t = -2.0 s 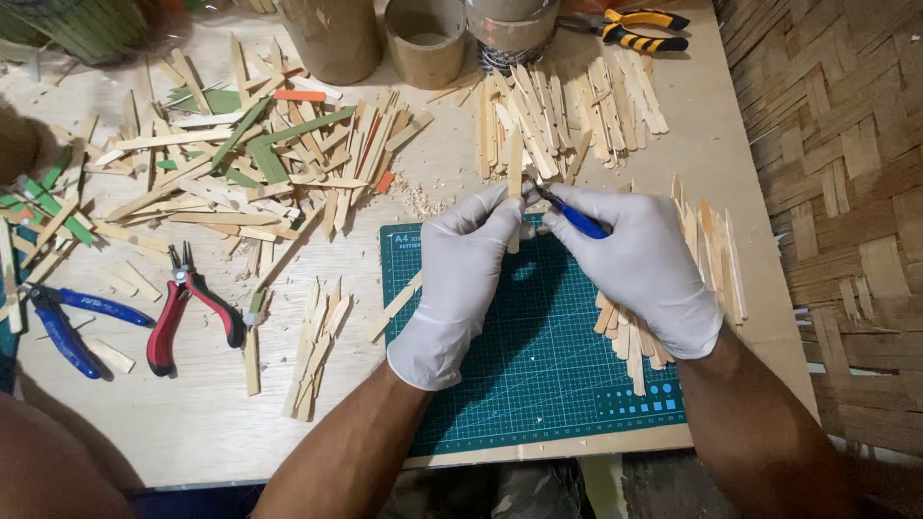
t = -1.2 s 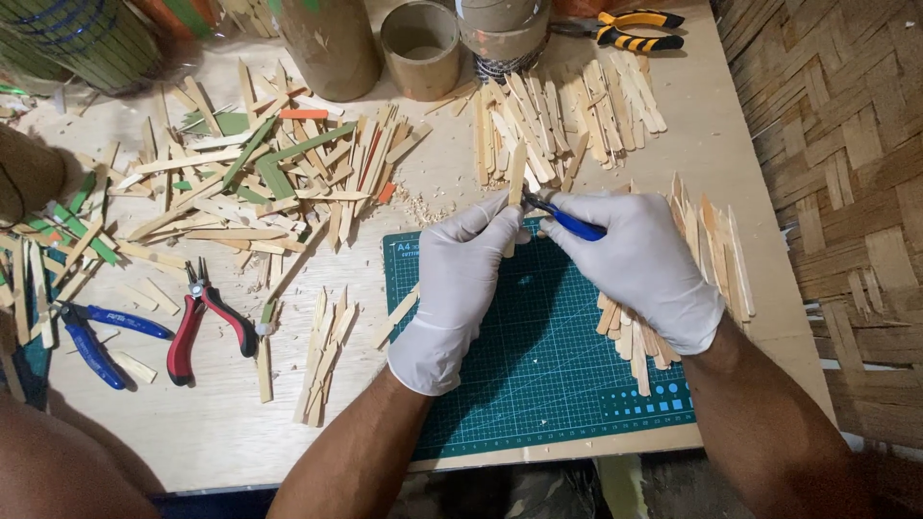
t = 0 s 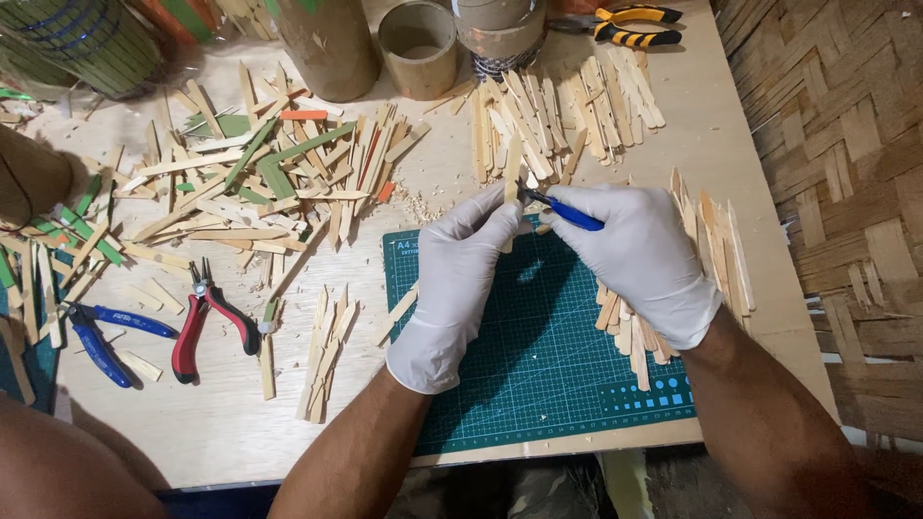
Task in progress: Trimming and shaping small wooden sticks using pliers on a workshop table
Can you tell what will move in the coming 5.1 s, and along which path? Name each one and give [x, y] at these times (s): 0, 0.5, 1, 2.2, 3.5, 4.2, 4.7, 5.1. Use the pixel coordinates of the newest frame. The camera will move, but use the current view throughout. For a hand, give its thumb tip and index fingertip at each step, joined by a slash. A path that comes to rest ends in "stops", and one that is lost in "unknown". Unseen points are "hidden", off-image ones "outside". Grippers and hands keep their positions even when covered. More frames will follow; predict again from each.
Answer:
blue-handled cutting pliers: [562, 211] [559, 213] [558, 211] [557, 217] [545, 233] [541, 231] [548, 230] [560, 204]
pointed flat wooden stick: [511, 190] [506, 194] [504, 195] [503, 204] [493, 228] [489, 231] [495, 226] [492, 212]
left hand: [523, 208]/[515, 182] [513, 204]/[510, 187] [517, 210]/[509, 194] [487, 183]/[489, 199] [511, 196]/[501, 207] [502, 194]/[496, 204] [510, 195]/[503, 195] [483, 172]/[480, 176]
right hand: [550, 218]/[543, 188] [533, 221]/[543, 219] [543, 215]/[556, 214] [539, 220]/[558, 226] [533, 238]/[546, 231] [529, 231]/[552, 237] [533, 232]/[523, 203] [515, 225]/[519, 229]

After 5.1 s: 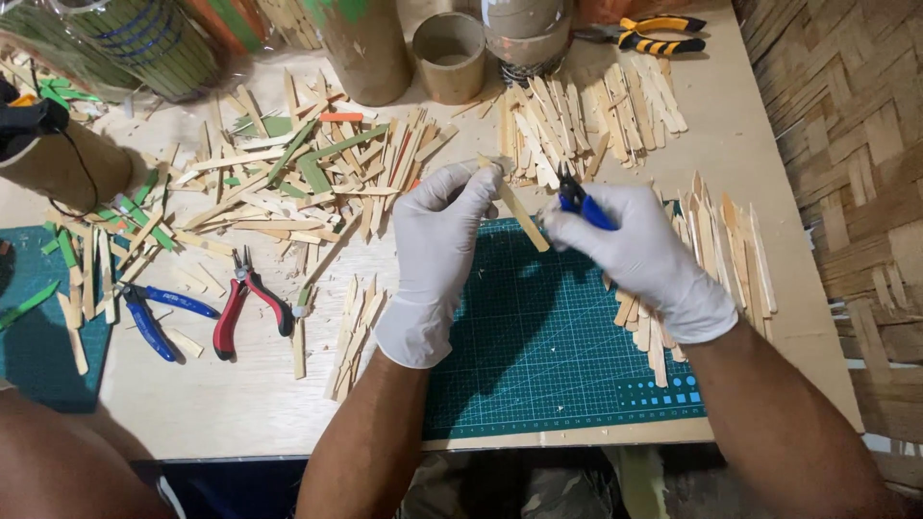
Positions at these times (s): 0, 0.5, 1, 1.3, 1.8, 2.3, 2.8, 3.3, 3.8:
blue-handled cutting pliers: [580, 200] [612, 181] [611, 179] [589, 202] [582, 214] stops
pointed flat wooden stick: [515, 206] [530, 188] [532, 188] [527, 187] [528, 180] [531, 184] [531, 186] [531, 188] [529, 201]
left hand: [507, 168]/[504, 172] [510, 174]/[508, 175] [552, 191]/[551, 173] [536, 191]/[533, 190] [535, 195]/[535, 193] [538, 197]/[538, 190] [533, 196]/[533, 190] [537, 201]/[537, 198] [511, 166]/[517, 161]
right hand: [537, 220]/[540, 225] [558, 202]/[567, 192] [557, 212]/[563, 200] [553, 208]/[560, 191] [561, 220]/[558, 194] [558, 224]/[553, 202] [561, 226]/[557, 213] [560, 220]/[562, 207] [563, 218]/[559, 209]

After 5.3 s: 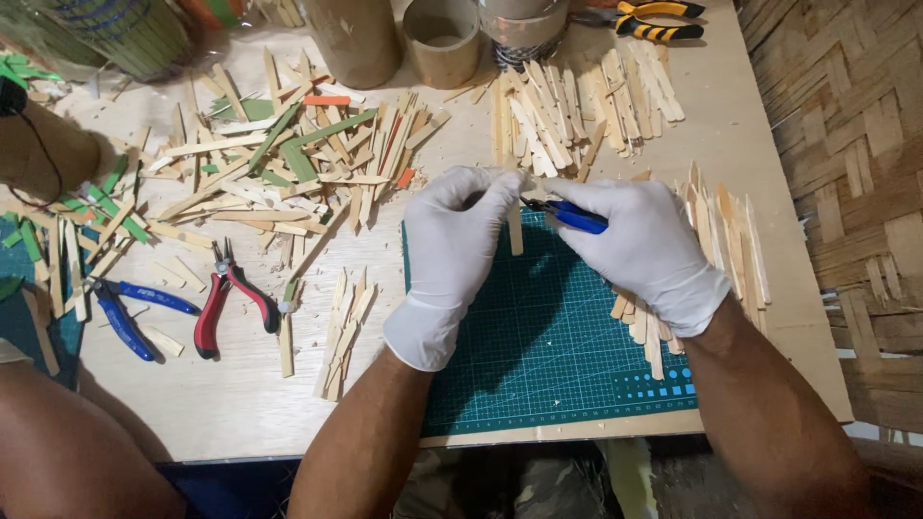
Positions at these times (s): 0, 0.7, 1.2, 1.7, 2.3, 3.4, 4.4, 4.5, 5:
blue-handled cutting pliers: [565, 213] [582, 189] [594, 182] [629, 156] [607, 160] [577, 207] stops
pointed flat wooden stick: [513, 206] [504, 170] [515, 160] [553, 191] [552, 190] [530, 179] stops
left hand: [525, 177]/[515, 193] [517, 156]/[516, 145] [533, 171]/[519, 149] [556, 201]/[549, 180] [561, 201]/[556, 183] [537, 196]/[538, 175] stops
right hand: [561, 221]/[545, 183] [532, 217]/[534, 209] [534, 202]/[555, 195] [566, 173]/[580, 167] [540, 181]/[561, 183] [549, 226]/[552, 200] [559, 220]/[563, 212] [557, 215]/[565, 217] [564, 207]/[581, 223]

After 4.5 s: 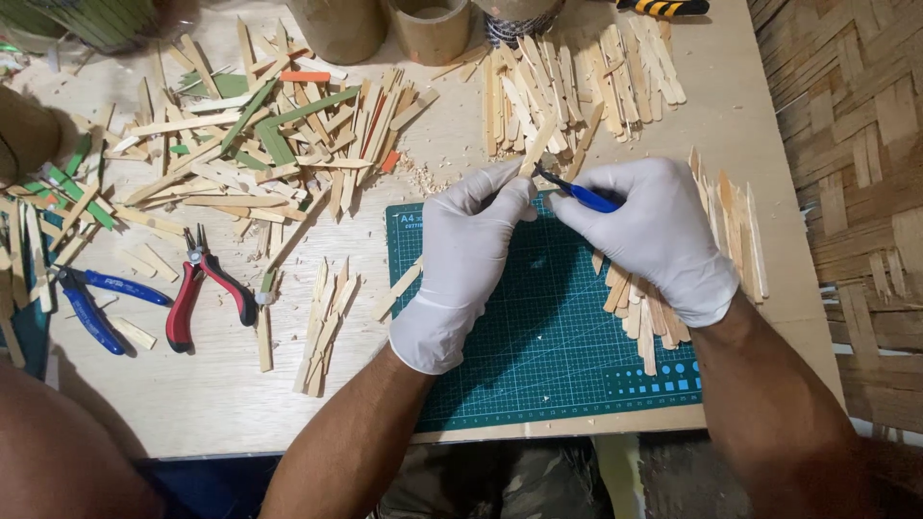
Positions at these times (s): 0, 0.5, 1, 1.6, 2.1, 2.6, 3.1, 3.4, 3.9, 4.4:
blue-handled cutting pliers: [577, 192] [577, 191] [576, 189] [597, 150] [607, 155] [621, 158] [606, 154] [565, 176] [607, 154] [583, 174]
pointed flat wooden stick: [528, 167] [526, 163] [525, 166] [530, 168] [549, 184] [560, 196] [544, 187] [507, 156] [530, 146] [528, 170]
left hand: [528, 190]/[532, 163] [526, 188]/[525, 160] [534, 181]/[530, 149] [547, 175]/[532, 153] [558, 195]/[536, 186] [573, 210]/[552, 201] [567, 193]/[553, 173] [525, 166]/[514, 166] [521, 166]/[515, 135] [532, 169]/[545, 166]
right hand: [551, 202]/[559, 204] [558, 194]/[576, 211] [553, 199]/[563, 206] [533, 179]/[544, 179] [542, 176]/[559, 181] [543, 188]/[568, 188] [547, 167]/[564, 182] [514, 210]/[527, 192] [544, 183]/[558, 178] [532, 200]/[526, 180]

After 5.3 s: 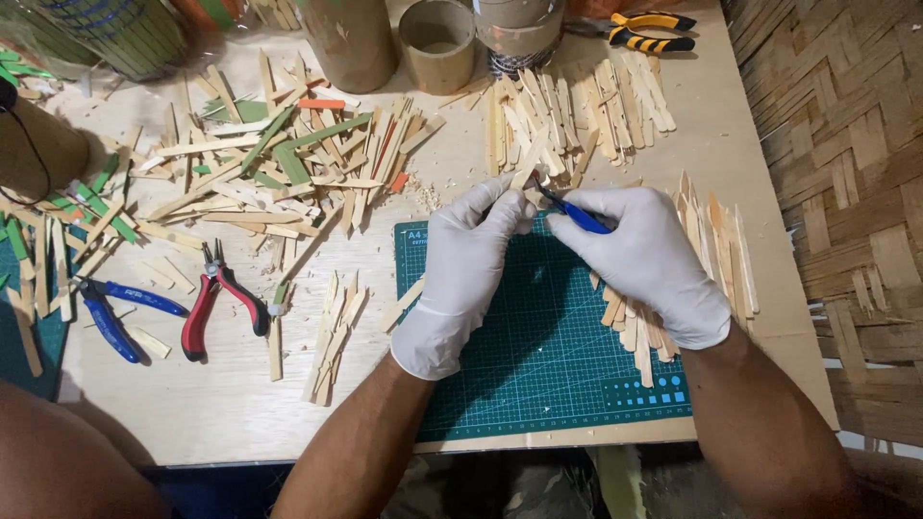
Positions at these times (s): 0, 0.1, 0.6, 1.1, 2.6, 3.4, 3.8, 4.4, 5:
right hand: [543, 229]/[548, 200] [544, 229]/[546, 199] [549, 229]/[548, 198] [548, 223]/[549, 201] [547, 222]/[550, 203] [547, 224]/[551, 203] [549, 217]/[554, 215] [564, 213]/[574, 229] [541, 223]/[559, 238]

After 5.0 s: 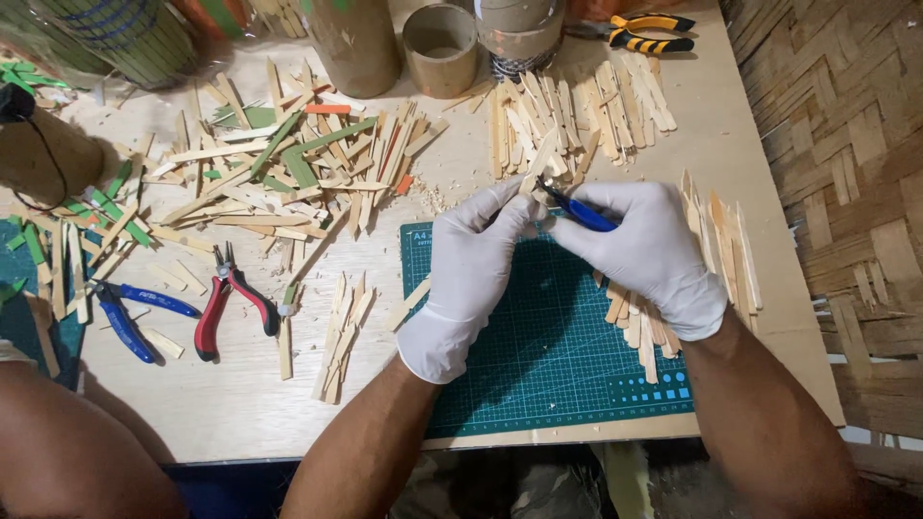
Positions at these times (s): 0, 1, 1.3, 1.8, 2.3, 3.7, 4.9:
blue-handled cutting pliers: [577, 209] [643, 157] [645, 159] [631, 170] [617, 186] [566, 200] [571, 212]
pointed flat wooden stick: [531, 179] [571, 215] [572, 216] [578, 197] hidden [516, 170] [521, 135]
left hand: [541, 197]/[537, 173] [569, 217]/[583, 219] [563, 209]/[555, 199] [567, 216]/[562, 207] [549, 214]/[556, 214] [526, 180]/[518, 174] [535, 192]/[519, 170]
right hand: [543, 222]/[562, 236] [577, 163]/[594, 165] [579, 168]/[601, 170] [575, 178]/[595, 176] [567, 185]/[584, 180] [526, 226]/[537, 225] [539, 218]/[544, 199]

